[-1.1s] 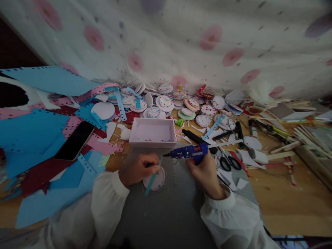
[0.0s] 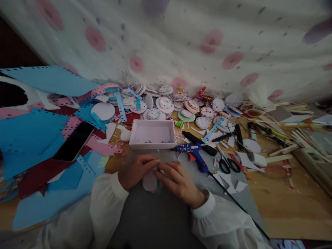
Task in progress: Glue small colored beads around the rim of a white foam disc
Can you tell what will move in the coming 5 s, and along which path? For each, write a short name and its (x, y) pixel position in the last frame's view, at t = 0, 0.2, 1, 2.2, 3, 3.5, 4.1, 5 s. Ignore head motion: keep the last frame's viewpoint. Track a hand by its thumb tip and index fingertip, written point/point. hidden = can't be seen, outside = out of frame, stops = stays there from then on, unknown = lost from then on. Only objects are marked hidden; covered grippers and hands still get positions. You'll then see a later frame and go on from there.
teal tweezers: (160, 169) (165, 174) (178, 168) (177, 167) (191, 160) (191, 164) (174, 145) (186, 148)
left hand: (160, 162)/(159, 170) (162, 163)/(160, 171) (151, 174)/(154, 182) (153, 176)/(155, 184) (153, 179)/(164, 176) (142, 148)/(149, 145) (144, 156)/(148, 153) (148, 152)/(151, 144)
right hand: (162, 178)/(151, 179) (166, 174)/(156, 173) (173, 170)/(175, 172) (173, 169)/(174, 169) (182, 160)/(184, 158) (182, 163)/(182, 162) (171, 145)/(167, 145) (179, 147)/(180, 146)

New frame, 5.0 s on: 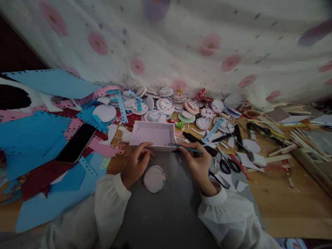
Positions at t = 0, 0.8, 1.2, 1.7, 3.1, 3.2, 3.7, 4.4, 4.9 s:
teal tweezers: (187, 149) (182, 160) (182, 159) (183, 159) (183, 169) (183, 176) (186, 158) stops
left hand: (149, 152)/(153, 145) (156, 158)/(158, 157) (156, 159)/(159, 159) (156, 159)/(159, 160) (157, 161)/(158, 164) (154, 156)/(155, 159) (158, 157)/(160, 159) (158, 159)/(161, 163) (159, 160)/(161, 163)
right hand: (180, 147)/(182, 147) (172, 159)/(174, 159) (173, 159)/(175, 158) (174, 160)/(177, 158) (174, 170)/(175, 169) (175, 173)/(174, 174) (178, 157)/(181, 156) stops

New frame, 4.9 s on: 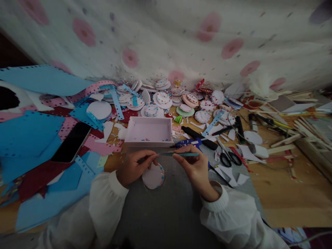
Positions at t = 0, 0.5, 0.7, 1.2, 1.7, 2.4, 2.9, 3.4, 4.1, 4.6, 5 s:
blue hot glue gun: (189, 142) (189, 142) (189, 142) (189, 142) (190, 145) (186, 143) (184, 141) (184, 141) (182, 147) stops
teal tweezers: (181, 154) (181, 155) (184, 155) (160, 169) (149, 175) (147, 177) (144, 175) (143, 172) (143, 175) stops
tiny pink bead: hidden hidden hidden (150, 151) (152, 151) (155, 153) (155, 153) (156, 152) (155, 153) stops
left hand: (155, 157)/(158, 159) (155, 156)/(158, 160) (155, 157)/(158, 159) (156, 158)/(152, 171) (153, 160)/(150, 169) (155, 161)/(147, 171) (153, 162)/(145, 169) (155, 158)/(150, 165) (154, 161)/(145, 167) (154, 163)/(144, 170) (153, 164)/(144, 171)
right hand: (174, 154)/(176, 154) (173, 154)/(175, 154) (176, 154)/(178, 155) (165, 173)/(156, 172) (188, 152)/(200, 149) (183, 152)/(188, 143) (184, 150)/(185, 138) (183, 149)/(187, 134) (184, 153)/(187, 142) stops

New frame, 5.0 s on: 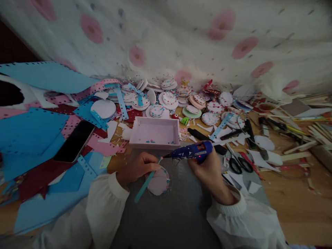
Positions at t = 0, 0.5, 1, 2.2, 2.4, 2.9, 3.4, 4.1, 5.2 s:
teal tweezers: (147, 181) (147, 181) (148, 181) (149, 180) (153, 178) (165, 176) (188, 155) (176, 164) (177, 168)
tiny pink bead: (162, 158) (162, 158) (161, 158) (160, 155) (161, 153) (162, 150) hidden hidden hidden
left hand: (159, 167)/(149, 174) (159, 168)/(150, 174) (159, 167)/(149, 174) (160, 164)/(153, 172) (161, 160)/(157, 171) (165, 158)/(158, 173) (150, 151)/(149, 171) (153, 150)/(149, 171) (164, 167)/(149, 179)
right hand: (192, 157)/(196, 145) (191, 157)/(196, 145) (192, 157)/(196, 146) (190, 156)/(200, 159) (190, 152)/(191, 149) (171, 177)/(158, 180) (181, 155)/(181, 156) (172, 166)/(172, 167) (173, 170)/(172, 171)

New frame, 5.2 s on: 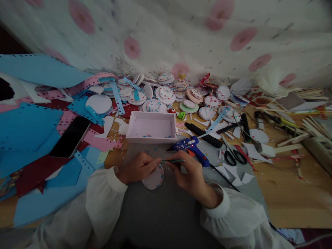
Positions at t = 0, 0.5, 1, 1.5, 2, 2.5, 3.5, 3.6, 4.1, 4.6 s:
teal tweezers: (173, 161) (172, 164) (174, 154) (183, 153) (184, 155) (186, 156) (147, 159) (144, 161) (150, 169) (150, 171)
tiny blue bead: hidden hidden hidden hidden hidden hidden (147, 139) (148, 138) (157, 146) (159, 149)
left hand: (161, 160)/(145, 172) (161, 159)/(147, 172) (136, 137)/(141, 151) (150, 145)/(152, 152) (157, 155)/(161, 155) (158, 156)/(162, 157) (150, 149)/(151, 153) (150, 147)/(149, 155) (155, 156)/(150, 164) (156, 159)/(147, 167)
right hand: (169, 163)/(168, 164) (169, 165)/(166, 166) (166, 153)/(165, 153) (173, 152)/(172, 152) (177, 155)/(177, 156) (177, 156)/(178, 156) (192, 142)/(202, 138) (189, 145)/(203, 143) (193, 149)/(196, 139) (189, 151)/(193, 139)

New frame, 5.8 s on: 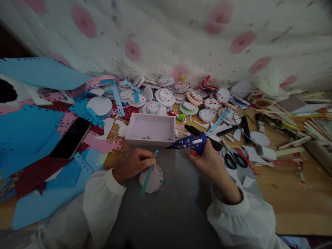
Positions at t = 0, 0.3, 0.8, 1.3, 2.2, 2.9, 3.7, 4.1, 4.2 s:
teal tweezers: (149, 174) (149, 173) (154, 169) (173, 164) (171, 162) (171, 163) (174, 166) (183, 158) (183, 159)
left hand: (155, 161)/(148, 170) (155, 159)/(150, 168) (157, 155)/(152, 167) (153, 150)/(154, 164) (149, 170)/(146, 171) (150, 170)/(145, 172) (149, 164)/(147, 169) (132, 138)/(142, 136) (138, 141)/(144, 141)
right hand: (190, 152)/(196, 143) (192, 155)/(197, 151) (169, 167)/(160, 164) (172, 164)/(166, 161) (168, 164)/(172, 161) (169, 166)/(171, 163) (172, 167)/(171, 166) (174, 158)/(178, 158) (176, 160)/(179, 160)

